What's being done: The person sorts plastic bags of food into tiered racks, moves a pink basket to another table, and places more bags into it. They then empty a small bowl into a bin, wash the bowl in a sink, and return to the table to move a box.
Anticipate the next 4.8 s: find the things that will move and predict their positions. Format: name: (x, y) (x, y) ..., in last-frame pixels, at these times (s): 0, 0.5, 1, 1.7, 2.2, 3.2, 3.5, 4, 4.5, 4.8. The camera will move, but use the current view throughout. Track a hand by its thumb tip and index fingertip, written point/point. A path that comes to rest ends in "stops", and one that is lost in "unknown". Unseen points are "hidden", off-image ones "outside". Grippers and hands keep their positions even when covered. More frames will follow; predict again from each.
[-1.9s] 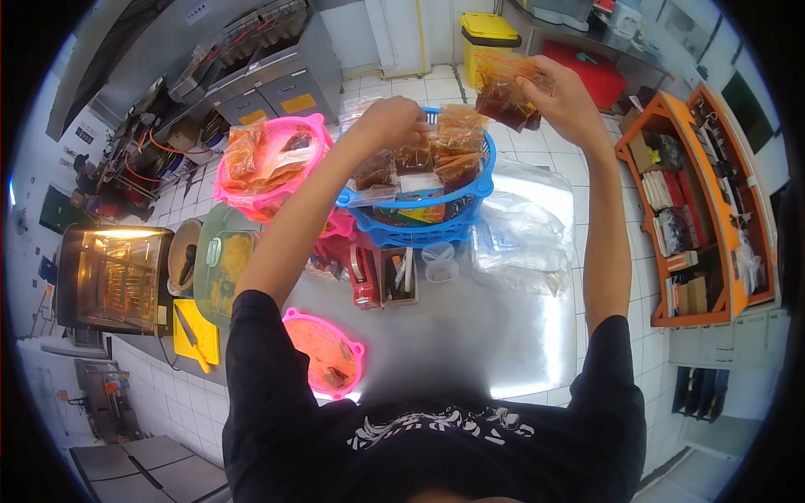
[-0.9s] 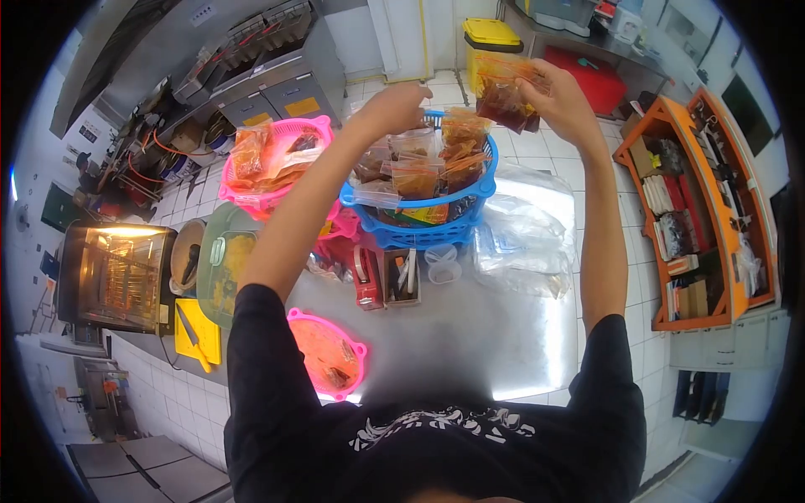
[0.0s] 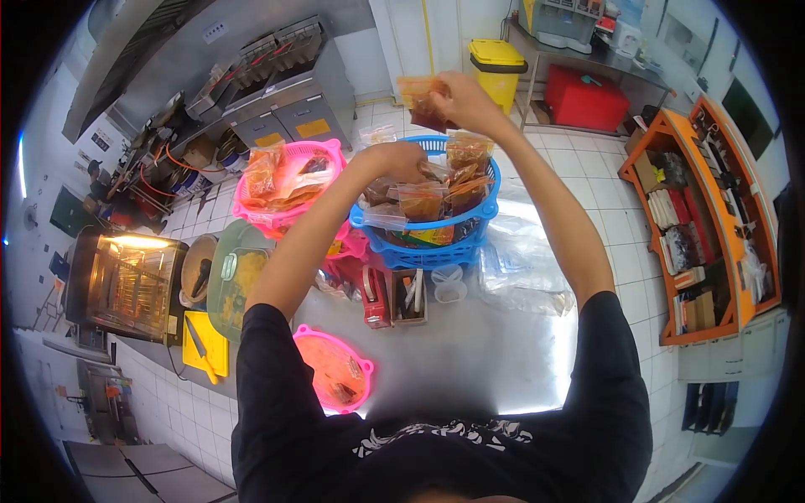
large bunch of brown sauce bags: (425, 103) (415, 126) (419, 137) (429, 140) (427, 135) (428, 138) (425, 142) hidden hidden hidden
left hand: (417, 181)/(419, 167) (416, 178)/(410, 170) (411, 184)/(404, 168) (420, 191)/(412, 175) (421, 193)/(413, 173) (415, 193)/(407, 174) (413, 193)/(409, 174) (366, 217)/(367, 195) (332, 383)/(318, 381) (340, 390)/(334, 401)
right hand: (436, 95)/(440, 90) (423, 121)/(426, 114) (440, 133)/(439, 118) (425, 142)/(428, 138) (424, 135)/(427, 132) (427, 134)/(428, 132) (425, 140)/(425, 134) (447, 172)/(441, 158) (375, 382)/(378, 373) (346, 372)/(349, 359)

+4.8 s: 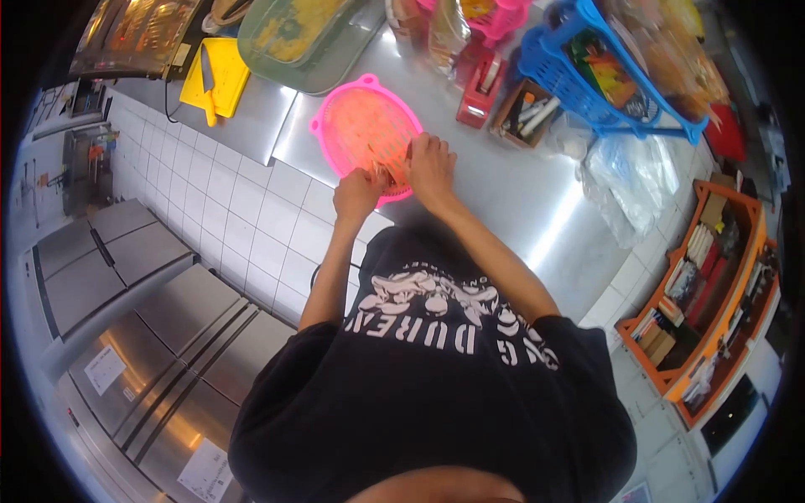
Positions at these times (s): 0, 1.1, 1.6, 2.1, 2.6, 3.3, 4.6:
small bunch of brown sauce bags: (386, 175) (398, 160) (417, 159) hidden (740, 83) (720, 83) (718, 99)
left hand: (387, 176)/(368, 185) (401, 172)/(396, 162) (386, 147)/(373, 129) (723, 74)/(726, 59) (700, 79)/(698, 68) (708, 98)/(705, 88) (705, 95)/(705, 81)
right hand: (405, 156)/(420, 143) (398, 164)/(404, 158) (428, 164)/(426, 157) unknown

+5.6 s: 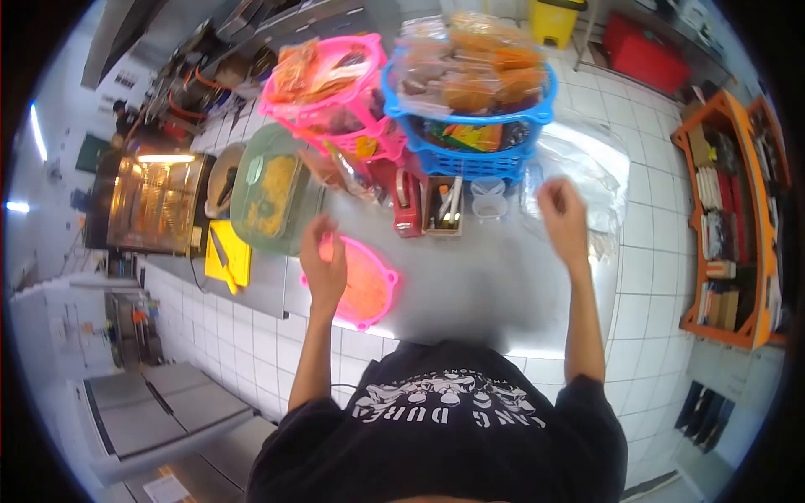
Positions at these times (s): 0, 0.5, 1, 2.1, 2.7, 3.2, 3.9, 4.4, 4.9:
pink basket with orange liner: (353, 282) (345, 280) (314, 319) (171, 335) (132, 283) (125, 239) (132, 210) stops
left hand: (338, 237)/(328, 217) (303, 337)/(298, 331) (267, 399)/(270, 395) (221, 387)/(225, 388) (186, 363)/(189, 364) (145, 317)/(148, 318) (129, 264)/(132, 264) (127, 241)/(129, 238) (122, 232)/(123, 227)
right hand: (537, 195)/(542, 197) (379, 300)/(390, 291) (356, 341)/(361, 337) (175, 321)/(179, 320) (138, 280)/(140, 280) (129, 245)/(132, 242) (134, 214)/(138, 213) (133, 240)/(134, 238) (129, 243)/(131, 243)

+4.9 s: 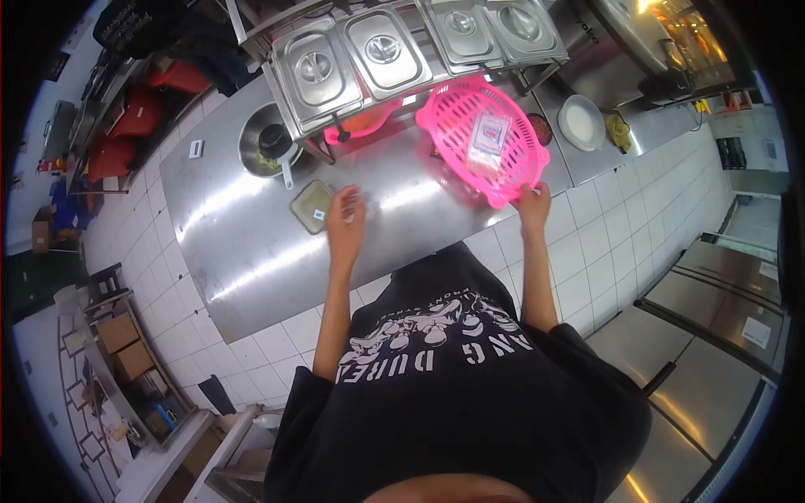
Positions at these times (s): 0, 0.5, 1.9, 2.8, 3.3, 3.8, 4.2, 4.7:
pink basket holding a white packet: (484, 140) (435, 89) stops
small lidded greenish container: (314, 206) (331, 202) (631, 148) (651, 88) (651, 88) (651, 88) (651, 88) hidden
yellow and black cloth: (618, 131) (618, 131) (618, 131) (616, 125) (651, 161) (612, 132) (641, 135) (638, 132)
left hand: (365, 207)/(352, 186) (342, 223)/(303, 184) (606, 169)/(621, 122) (597, 141)/(591, 122) (650, 157)/(655, 145) (612, 158)/(610, 148) (594, 147)/(591, 141) (588, 144)/(577, 136)
right hand: (520, 184)/(523, 183) (447, 97)/(456, 96) (636, 165)/(625, 159) (625, 138)/(625, 130) (655, 156)/(650, 154) (623, 147)/(623, 142) (640, 142)/(640, 144) (636, 131)/(638, 131)

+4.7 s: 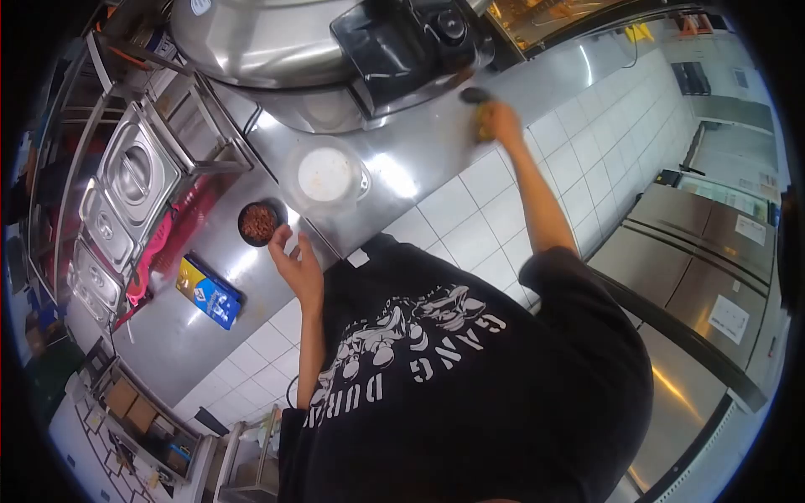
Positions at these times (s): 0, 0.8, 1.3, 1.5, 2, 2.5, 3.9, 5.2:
yellow and black cloth: (482, 116) (435, 131) (457, 131) (457, 131) (439, 118) (447, 125) (240, 315) (191, 359)
clear jug of white liquid: (324, 175) (326, 171) (324, 170) (297, 174) stops
small black bowl: (259, 224) (259, 224) (259, 224) (259, 224) (260, 220) (273, 178) (261, 193) (182, 342)
blue and yellow box: (210, 292) (210, 292) (210, 292) (210, 292) (210, 292) (210, 292) (203, 327) (192, 325)
left hand: (302, 235)/(287, 227) (299, 197)/(302, 190) (295, 212)/(291, 206) (283, 214)/(280, 206) (273, 238)/(233, 219) (289, 200)/(245, 169) (221, 333)/(188, 336) (248, 389)/(244, 391)
right hand: (478, 115)/(482, 113) (435, 129)/(439, 123) (363, 154)/(361, 160) (329, 164)/(327, 166) (430, 128)/(450, 105) (449, 142)/(463, 127) (270, 303)/(261, 289) (192, 383)/(170, 317)

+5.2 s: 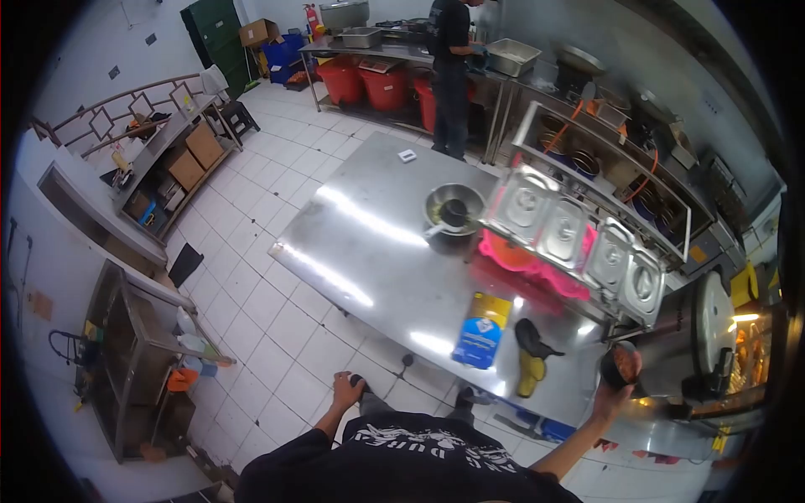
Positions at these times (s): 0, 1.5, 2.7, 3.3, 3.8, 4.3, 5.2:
small black bowl: (621, 365) (257, 155) (279, 58) (329, 47) (329, 48) (308, 41) (241, 116)
left hand: (361, 382)/(347, 374) (210, 209)/(211, 213) (260, 59)/(260, 61) (264, 67)/(264, 70) (286, 51)/(286, 53) (288, 56)/(288, 58) (293, 87)/(295, 89)
right hand: (624, 385)/(632, 352) (261, 142)/(256, 149) (284, 52)/(278, 55) (326, 45)/(330, 46) (326, 47)/(332, 45) (311, 38)/(310, 38) (244, 110)/(246, 114)

